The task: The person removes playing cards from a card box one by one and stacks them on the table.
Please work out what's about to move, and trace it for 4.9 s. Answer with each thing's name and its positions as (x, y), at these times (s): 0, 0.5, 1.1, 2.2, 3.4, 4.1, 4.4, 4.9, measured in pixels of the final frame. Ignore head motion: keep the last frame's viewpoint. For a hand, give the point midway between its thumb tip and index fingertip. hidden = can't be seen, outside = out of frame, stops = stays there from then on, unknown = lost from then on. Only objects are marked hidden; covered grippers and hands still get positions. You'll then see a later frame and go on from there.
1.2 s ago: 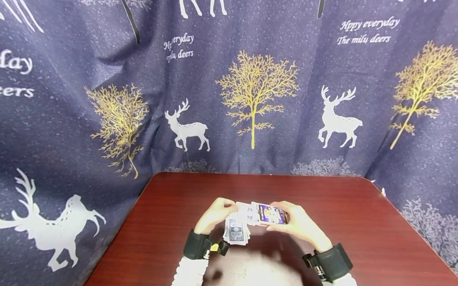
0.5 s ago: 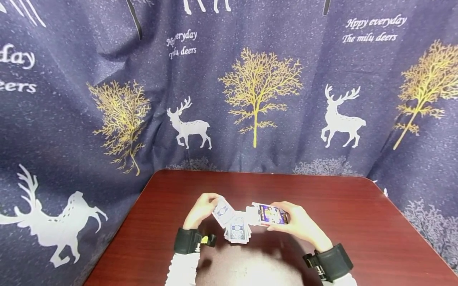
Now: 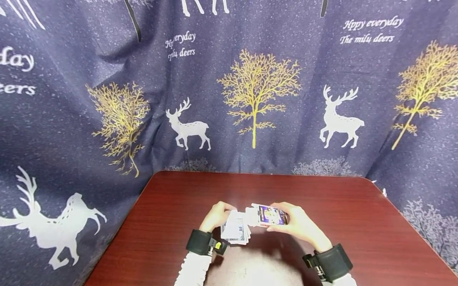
blue-backed playing card: hidden hidden hidden (246, 214) (231, 221) (235, 232) stops
left hand: (233, 213) (238, 215) (246, 207) (235, 215) (227, 211) (239, 206) (255, 215) (255, 223)

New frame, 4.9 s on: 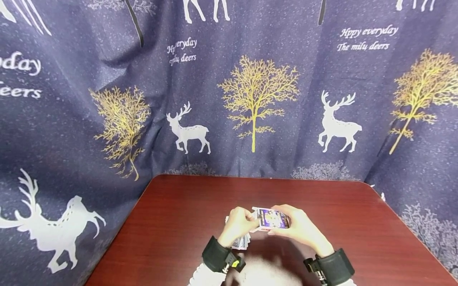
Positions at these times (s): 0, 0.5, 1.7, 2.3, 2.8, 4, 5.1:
blue-backed playing card: hidden (251, 216) (234, 229) (236, 231) stops
left hand: (255, 226) (239, 219) (232, 216) (233, 218) (260, 220) (266, 235) (267, 240)

